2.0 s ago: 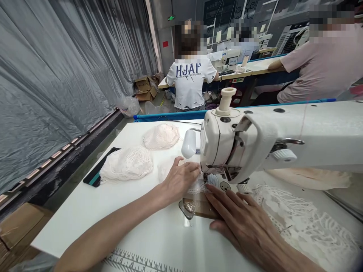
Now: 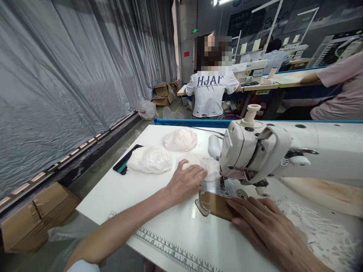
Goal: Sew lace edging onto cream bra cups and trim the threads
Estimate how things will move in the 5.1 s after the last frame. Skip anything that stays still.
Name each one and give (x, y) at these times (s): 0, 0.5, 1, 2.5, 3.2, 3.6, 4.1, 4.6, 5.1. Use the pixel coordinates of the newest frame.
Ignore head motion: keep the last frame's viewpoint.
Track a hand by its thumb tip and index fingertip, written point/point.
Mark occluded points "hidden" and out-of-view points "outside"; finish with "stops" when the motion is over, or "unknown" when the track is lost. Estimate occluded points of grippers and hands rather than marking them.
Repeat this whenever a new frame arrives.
cream lace bra cup: (206, 169) (193, 193) outside outside outside outside outside outside outside
left hand: (202, 183)/(205, 174) (185, 217)/(186, 220) outside outside outside outside outside outside outside
right hand: (234, 215)/(227, 202) (205, 229)/(197, 221) outside outside outside outside outside outside outside

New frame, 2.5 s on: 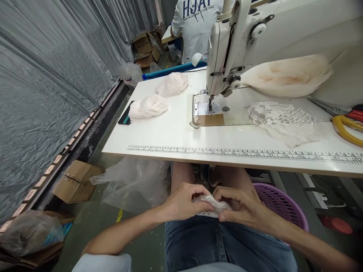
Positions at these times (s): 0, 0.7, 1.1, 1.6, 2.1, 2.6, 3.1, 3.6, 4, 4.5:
cream lace bra cup: (211, 204) (209, 200) (207, 201) (205, 201) (205, 198) (205, 196) (200, 197) (208, 198) (206, 197) (249, 108)
left hand: (214, 208)/(213, 203) (212, 203)/(214, 191) (214, 201)/(208, 194) (211, 206)/(208, 196) (205, 205)/(200, 202) (205, 204)/(201, 203) (198, 210)/(192, 204) (214, 208)/(205, 204) (210, 205)/(200, 200) (233, 125)/(231, 124)
right hand: (215, 214)/(219, 208) (214, 210)/(215, 205) (214, 194)/(221, 197) (208, 198)/(205, 189) (213, 204)/(217, 206) (211, 204)/(215, 203) (210, 202)/(215, 205) (210, 201)/(213, 206) (218, 213)/(219, 209) (271, 106)/(280, 115)

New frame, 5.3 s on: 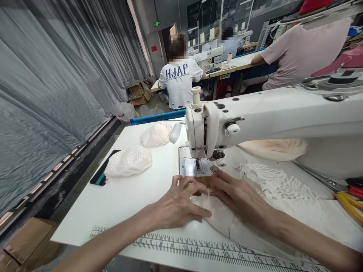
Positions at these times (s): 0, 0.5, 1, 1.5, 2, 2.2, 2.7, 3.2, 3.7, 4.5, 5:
cream lace bra cup: (227, 219) (226, 220) (225, 218) (224, 217) (225, 217) (222, 214) (213, 191) (210, 175) (209, 170) (208, 170) (209, 165)
left hand: (205, 218)/(211, 217) (201, 217)/(210, 215) (199, 216)/(209, 214) (200, 216)/(209, 213) (200, 215)/(210, 213) (199, 215)/(209, 213) (197, 193)/(205, 189) (195, 180)/(202, 174) (194, 175)/(197, 178) (193, 181)/(202, 177) (190, 172)/(200, 170)
right hand: (215, 187)/(214, 194) (213, 190)/(213, 195) (207, 180)/(211, 187) (206, 181)/(206, 185) (207, 179)/(207, 182) (218, 184)/(207, 182) (209, 175)/(204, 168) (212, 164)/(209, 168) (208, 190)/(203, 188) (208, 191)/(202, 185) (207, 187)/(202, 176)

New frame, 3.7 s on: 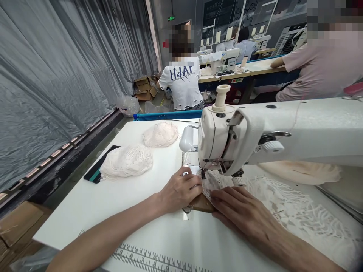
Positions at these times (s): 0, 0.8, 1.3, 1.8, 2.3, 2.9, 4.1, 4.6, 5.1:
cream lace bra cup: (217, 184) (217, 183) (217, 178) (220, 184) (217, 183) (215, 178) hidden outside outside
left hand: (199, 186)/(201, 190) (197, 193)/(208, 190) (194, 182)/(206, 181) (197, 185)/(206, 184) (191, 178)/(202, 182) (186, 177)/(197, 170) outside outside outside
right hand: (215, 209)/(208, 204) (215, 210)/(208, 201) (215, 205)/(208, 189) (219, 216)/(221, 217) (215, 216)/(213, 210) (218, 192)/(213, 182) unknown

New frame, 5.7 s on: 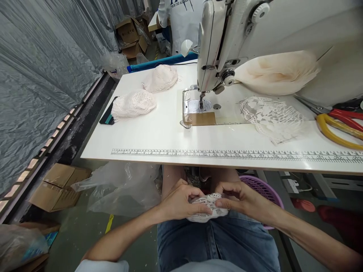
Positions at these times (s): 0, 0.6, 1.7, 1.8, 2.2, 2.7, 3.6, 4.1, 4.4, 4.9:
cream lace bra cup: (209, 207) (207, 199) (206, 206) (208, 208) (208, 207) (210, 205) (206, 210) (208, 209) (207, 209) (207, 206)
left hand: (215, 211)/(202, 209) (205, 189)/(197, 193) (195, 198)/(195, 197) (199, 200)/(198, 199) (206, 205)/(204, 204) (207, 205)/(204, 203) (204, 204)/(205, 205) (207, 208)/(206, 206) (210, 207)/(206, 209) (208, 203)/(204, 206)
right hand: (214, 204)/(220, 205) (220, 207)/(223, 208) (229, 222)/(225, 221) (232, 229)/(221, 221) (221, 222)/(223, 217) (212, 204)/(218, 206) (208, 203)/(209, 209) (207, 201)/(211, 204) (210, 207)/(207, 203) (213, 209)/(216, 213)

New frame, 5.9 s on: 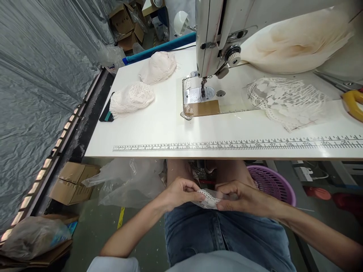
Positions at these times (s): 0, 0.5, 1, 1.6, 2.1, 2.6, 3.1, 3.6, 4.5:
cream lace bra cup: (209, 199) (211, 202) (195, 174) (184, 120) (192, 101) (182, 93) (181, 92) (181, 90) (194, 93)
left hand: (209, 197)/(204, 198) (211, 195)/(209, 200) (196, 163)/(188, 166) (207, 105)/(204, 106) (188, 80)/(189, 87) (198, 102)/(198, 101) (198, 101)/(202, 97) (197, 101)/(203, 104) (193, 81)/(195, 88)
right hand: (217, 207)/(223, 212) (210, 198)/(220, 202) (194, 162)/(210, 170) (224, 96)/(208, 102) (223, 100)/(207, 107) (217, 99)/(205, 102) (218, 99)/(206, 102) (217, 103)/(208, 108) (215, 100)/(206, 102)

